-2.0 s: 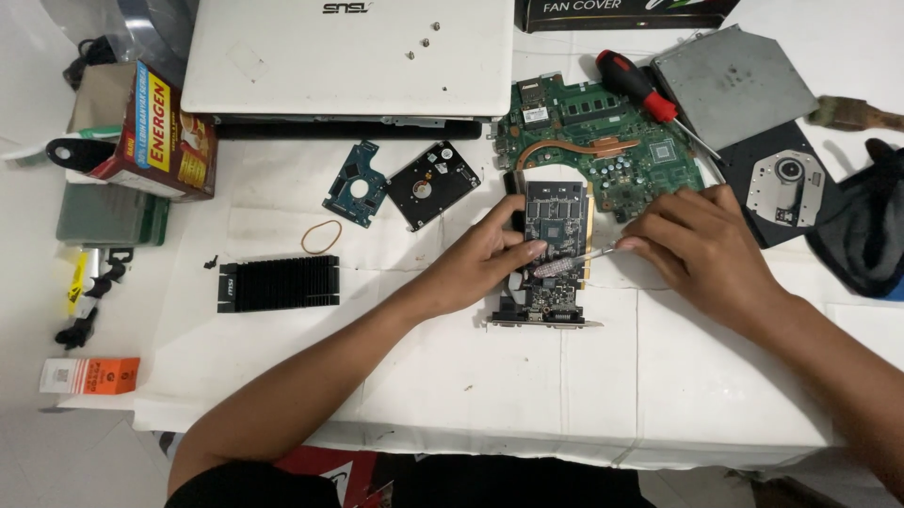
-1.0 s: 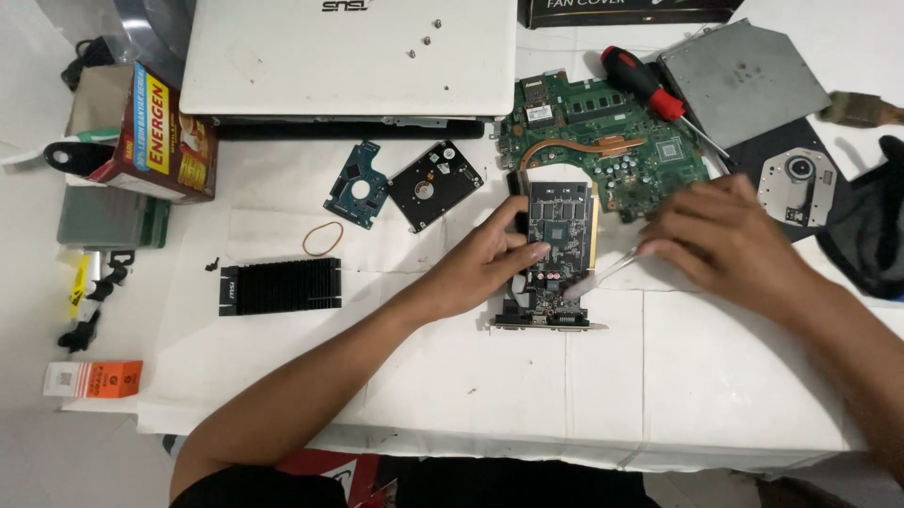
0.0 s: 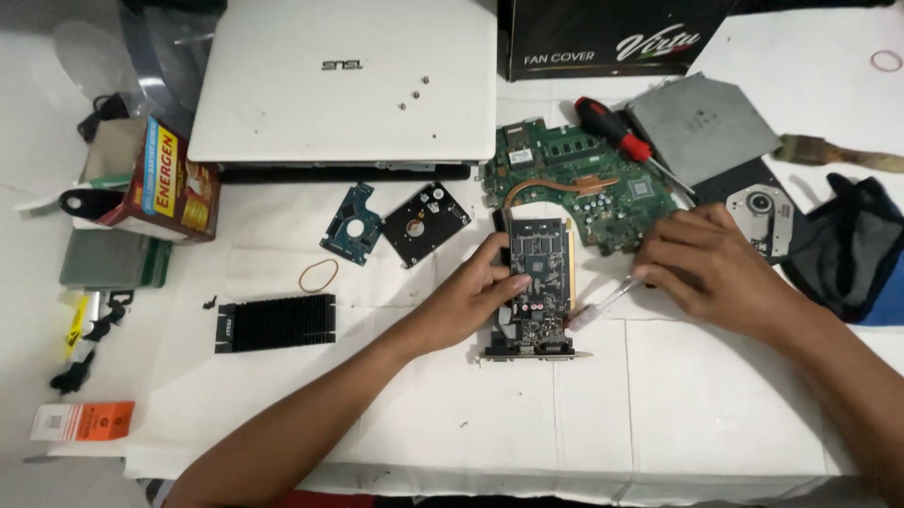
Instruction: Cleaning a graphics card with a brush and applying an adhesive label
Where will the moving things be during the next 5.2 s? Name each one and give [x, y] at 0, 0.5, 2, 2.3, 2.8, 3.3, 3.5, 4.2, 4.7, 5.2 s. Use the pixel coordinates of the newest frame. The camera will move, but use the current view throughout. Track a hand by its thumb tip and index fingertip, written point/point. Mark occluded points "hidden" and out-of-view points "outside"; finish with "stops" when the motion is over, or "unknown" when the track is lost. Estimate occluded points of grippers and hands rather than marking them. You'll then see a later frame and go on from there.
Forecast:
clear toothbrush with red and white bristles: [626, 286] [598, 310] [598, 292] [609, 285] [619, 277] [601, 296] [637, 251] [623, 247] [601, 253] [597, 251]
left hand: [524, 277]/[509, 230] [527, 271]/[531, 240] [524, 272]/[528, 242] [524, 274]/[518, 231] [526, 277]/[530, 243] [527, 276]/[531, 241] [523, 277]/[522, 236] [522, 277]/[512, 229] [536, 326]/[514, 221] [536, 330]/[522, 231]
right hand: [634, 276]/[643, 277] [602, 300]/[614, 305] [616, 293]/[610, 287] [624, 286]/[620, 280] [640, 280]/[634, 273] [618, 301]/[612, 293] [654, 251]/[651, 242] [643, 247]/[640, 241] [656, 261]/[605, 243] [635, 284]/[593, 245]

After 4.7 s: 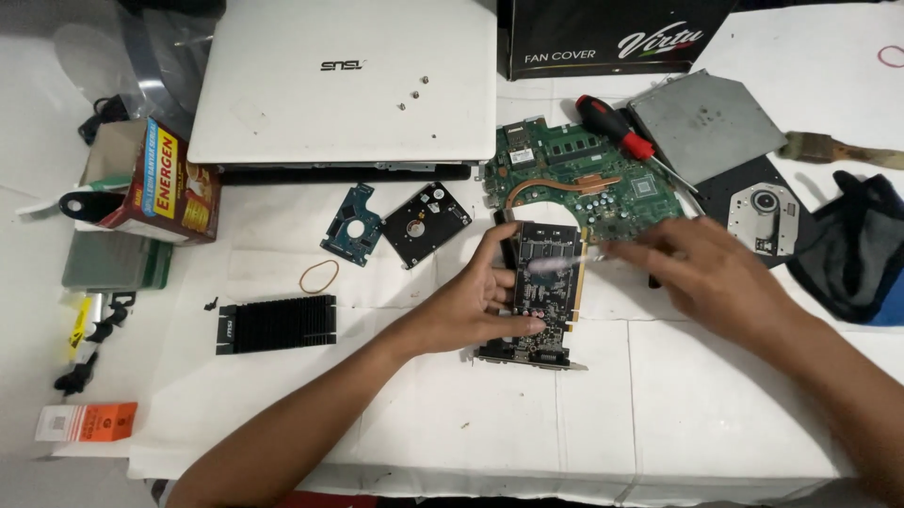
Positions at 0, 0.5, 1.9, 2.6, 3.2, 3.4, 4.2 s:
clear toothbrush with red and white bristles: [603, 255] [598, 253] [583, 280] [628, 250] [581, 305] [596, 296] [584, 293]
left hand: [538, 329]/[515, 223] [538, 333]/[524, 234] [538, 336]/[526, 235] [539, 338]/[523, 234] [522, 272]/[519, 226] [521, 277]/[517, 236] [522, 279]/[532, 249]
right hand: [658, 264]/[607, 245] [638, 286]/[595, 248] [636, 289]/[589, 273] [688, 242]/[638, 236] [638, 289]/[587, 292] [655, 268]/[608, 278] [636, 278]/[599, 277]

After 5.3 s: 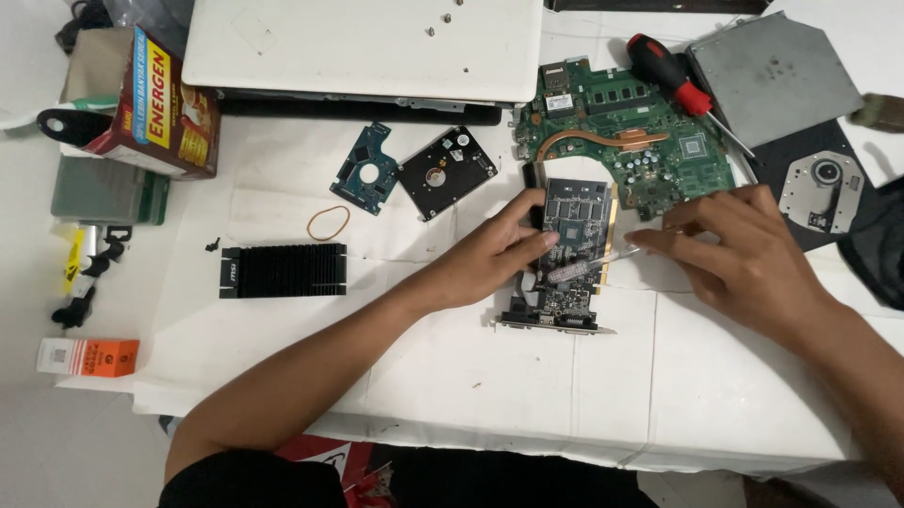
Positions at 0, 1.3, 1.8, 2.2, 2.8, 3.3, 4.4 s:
clear toothbrush with red and white bristles: [621, 254] [654, 269] [650, 272] [625, 276] [608, 285] [653, 253] [622, 264]
right hand: [670, 244]/[639, 239] [685, 273]/[663, 258] [678, 274]/[656, 260] [651, 278]/[631, 263] [637, 291]/[613, 271] [692, 254]/[667, 238] [652, 268]/[628, 253]

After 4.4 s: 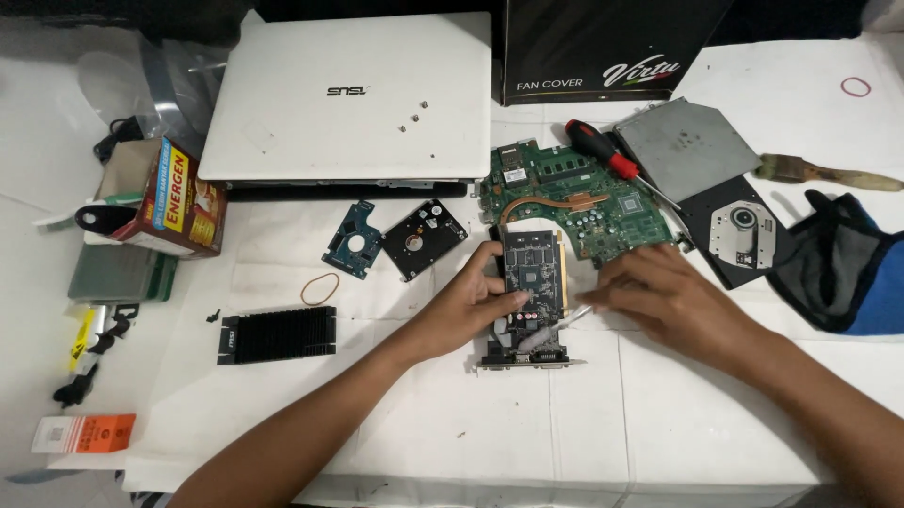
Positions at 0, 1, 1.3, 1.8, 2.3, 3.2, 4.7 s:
black graphics card: [531, 299] [531, 301] [531, 303] [530, 305] [501, 271] [512, 280] [525, 295]
clear toothbrush with red and white bristles: [581, 312] [608, 287] [606, 298] [589, 324] [591, 288] [591, 293] [584, 317]
left hand: [525, 296]/[521, 263] [524, 297]/[517, 257] [526, 299]/[518, 257] [527, 300]/[518, 263] [498, 271]/[480, 244] [505, 275]/[491, 224] [521, 286]/[529, 247]
right hand: [608, 314]/[582, 302] [630, 289]/[610, 276] [618, 302]/[610, 290] [601, 333]/[586, 316] [627, 287]/[607, 278] [626, 293]/[597, 285] [610, 319]/[590, 310]

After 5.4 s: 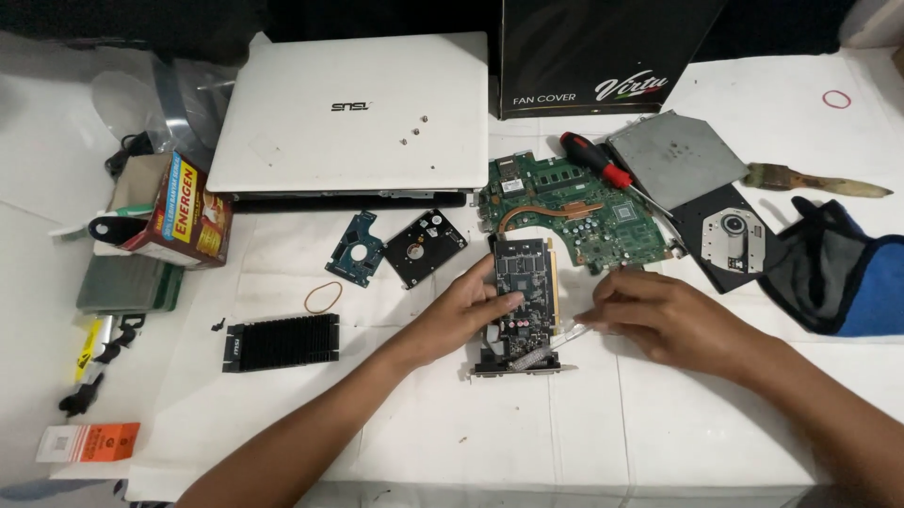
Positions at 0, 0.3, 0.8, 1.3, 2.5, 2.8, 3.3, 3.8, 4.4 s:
black graphics card: [523, 306] [522, 307] [526, 310] [525, 313] [512, 304] [528, 312] [539, 331] [523, 315] [519, 310]
clear toothbrush with red and white bristles: [576, 332] [588, 312] [608, 257] [572, 304] [585, 286] [554, 294] [586, 296] [607, 208] [587, 290]
left hand: [521, 297]/[531, 255] [522, 297]/[532, 255] [531, 344]/[528, 254] [530, 348]/[531, 262] [524, 310]/[518, 293] [527, 313]/[525, 299] [528, 332]/[543, 286] [526, 332]/[540, 297] [527, 325]/[519, 288]
right hand: [600, 330]/[579, 321] [617, 311]/[594, 306] [644, 257]/[623, 245] [608, 308]/[581, 295] [577, 295]/[576, 240] [535, 308]/[516, 284] [578, 319]/[558, 304] [614, 227]/[580, 190] [607, 297]/[587, 281]

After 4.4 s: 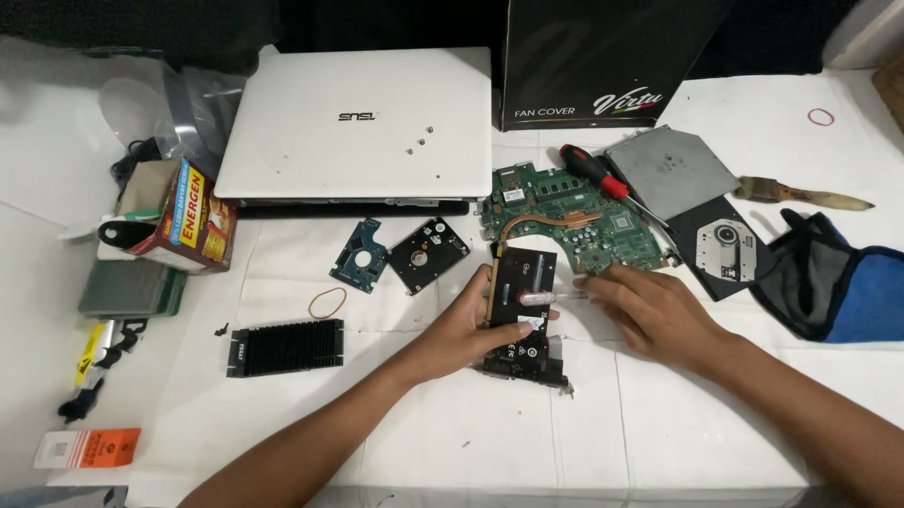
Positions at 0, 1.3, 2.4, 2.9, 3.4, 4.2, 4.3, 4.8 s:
clear toothbrush with red and white bristles: [586, 295] [600, 278] [570, 315] [596, 274] [572, 305] [586, 287] [566, 316] [594, 274]
left hand: [531, 328]/[522, 293] [530, 346]/[534, 266] [530, 348]/[530, 276] [509, 286]/[529, 258] [495, 287]/[508, 254] [502, 281]/[486, 253] [499, 283]/[514, 251] [482, 286]/[489, 258]
right hand: [605, 302]/[587, 287] [623, 280]/[598, 271] [600, 319]/[547, 317] [634, 279]/[582, 273] [601, 315]/[548, 310] [632, 289]/[568, 292] [595, 315]/[541, 320] [626, 283]/[573, 274]

